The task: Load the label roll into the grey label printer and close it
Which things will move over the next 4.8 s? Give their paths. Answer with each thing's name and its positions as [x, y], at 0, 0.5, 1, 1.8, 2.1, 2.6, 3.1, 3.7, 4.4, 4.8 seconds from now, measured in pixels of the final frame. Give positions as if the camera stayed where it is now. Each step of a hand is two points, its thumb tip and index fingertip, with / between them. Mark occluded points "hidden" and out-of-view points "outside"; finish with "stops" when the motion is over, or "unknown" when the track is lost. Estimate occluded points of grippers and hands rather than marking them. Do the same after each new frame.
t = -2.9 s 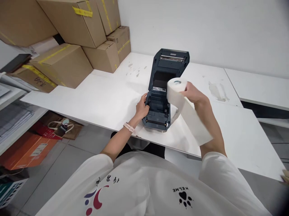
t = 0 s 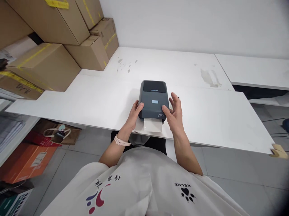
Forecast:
grey label printer: [154, 100] [153, 100] [153, 101] [153, 101] [153, 101] [153, 102] [154, 101] [153, 92] [153, 87] [154, 92]
wide white label roll: [152, 98] [152, 98] [152, 98] [152, 98] [152, 98] [152, 98] [152, 98] [152, 98] [151, 98] [180, 80]
left hand: [141, 103]/[138, 98] [144, 106]/[141, 100] [147, 108]/[141, 100] [152, 126]/[148, 133] [139, 120]/[140, 125] [136, 112]/[138, 105] [135, 110]/[138, 102] [144, 103]/[142, 89] stops
right hand: [163, 106]/[170, 93] [162, 110]/[168, 100] unknown

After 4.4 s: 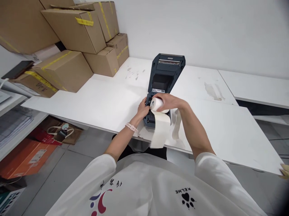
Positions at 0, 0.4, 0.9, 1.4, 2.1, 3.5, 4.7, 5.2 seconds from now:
grey label printer: [159, 95] [159, 99] [159, 99] [159, 99] [159, 99] [159, 98] [159, 106] [159, 107]
wide white label roll: [157, 104] [186, 90] [177, 95] stops
narrow white label roll: [178, 112] [178, 112] [178, 112] [186, 105] [154, 109] [157, 109] [157, 115] hidden
left hand: [149, 108]/[149, 96] [149, 108]/[148, 96] [149, 108]/[147, 96] [149, 108]/[148, 96] [150, 108]/[148, 96] [154, 106]/[148, 96] [141, 113]/[138, 108] [154, 113]/[144, 103]
right hand: [158, 110]/[153, 99] [180, 95]/[188, 75] [179, 99]/[184, 89] [180, 109]/[174, 101] [155, 118]/[150, 115] [145, 132]/[147, 118] [188, 97]/[170, 93] [167, 118]/[163, 109]

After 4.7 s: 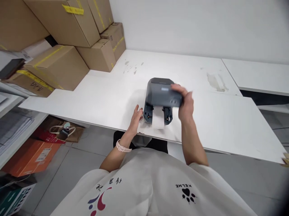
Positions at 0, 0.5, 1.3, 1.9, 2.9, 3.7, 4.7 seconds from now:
grey label printer: [159, 100] [160, 101] [160, 101] [162, 101] [160, 92] hidden [159, 86]
wide white label roll: [178, 88] [178, 88] [178, 88] [178, 88] [178, 88] [178, 88] [157, 96]
narrow white label roll: [158, 110] hidden hidden hidden [155, 105] [184, 103] [184, 103]
left hand: [141, 108]/[138, 104] [155, 108]/[144, 98] [157, 125]/[155, 133] [142, 106]/[145, 99] [149, 102]/[148, 89] unknown
right hand: [191, 90]/[171, 85] [168, 113]/[164, 103] [162, 113]/[160, 108] [174, 114]/[182, 99] [152, 103]/[151, 104] [183, 100]/[184, 89] [153, 103]/[153, 94]

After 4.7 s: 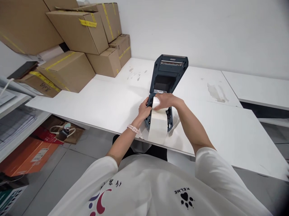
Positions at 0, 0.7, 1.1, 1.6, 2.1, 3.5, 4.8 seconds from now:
grey label printer: [161, 94] [161, 99] [161, 99] [161, 99] [161, 100] [161, 109] [160, 111]
left hand: [151, 109]/[150, 96] [150, 109]/[150, 96] [150, 109]/[150, 96] [152, 108]/[151, 98] [156, 116]/[148, 106] [154, 114]/[150, 108] [146, 121]/[144, 114]
right hand: [154, 110]/[155, 101] [151, 130]/[149, 122] [148, 132]/[148, 122] [149, 133]/[148, 122] [162, 121]/[158, 113] [167, 119]/[170, 112] [164, 116]/[174, 106]

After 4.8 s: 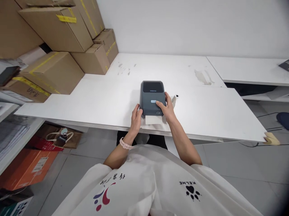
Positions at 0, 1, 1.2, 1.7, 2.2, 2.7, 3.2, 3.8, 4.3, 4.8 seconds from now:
grey label printer: [153, 98] [154, 88] [152, 86] [152, 84] [152, 89] [153, 89] [153, 90] [152, 89] [152, 86] [152, 89]
wide white label roll: [151, 94] [151, 94] [151, 94] [151, 93] [165, 81] [168, 83] stops
narrow white label roll: [176, 98] [176, 98] [176, 98] [176, 98] [176, 98] [176, 98] [176, 98] [158, 90] [150, 97] [151, 97]
left hand: [141, 109]/[138, 104] [140, 91]/[140, 85] [145, 96]/[141, 86] [144, 98]/[143, 87] [144, 99]/[143, 88] [144, 100]/[143, 88] [144, 100]/[143, 88] [144, 100]/[143, 88] [144, 100]/[143, 88] [146, 98]/[142, 88]
right hand: [157, 102]/[165, 93] [170, 81]/[173, 71] [167, 61]/[171, 51] [147, 97]/[146, 91] [164, 91]/[158, 76] [167, 89]/[167, 80] [178, 89]/[175, 84] [158, 94]/[156, 91] [150, 99]/[148, 95] [147, 116]/[145, 109]

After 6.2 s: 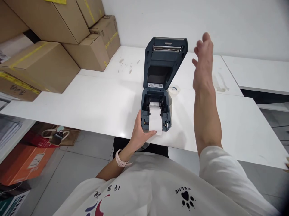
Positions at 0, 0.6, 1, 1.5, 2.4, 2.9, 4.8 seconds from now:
grey label printer: [156, 95] [156, 107] [157, 106] [156, 106] [158, 99] [157, 95] hidden
left hand: [157, 130]/[141, 110] [141, 114]/[134, 104] [150, 115]/[141, 104] [154, 130]/[154, 140] [144, 105]/[140, 96] [148, 106]/[144, 93] unknown
right hand: [205, 42]/[201, 35] [163, 112]/[157, 108] [166, 115]/[159, 107] [164, 116]/[159, 113] [184, 86]/[198, 56] [159, 86]/[155, 86] unknown

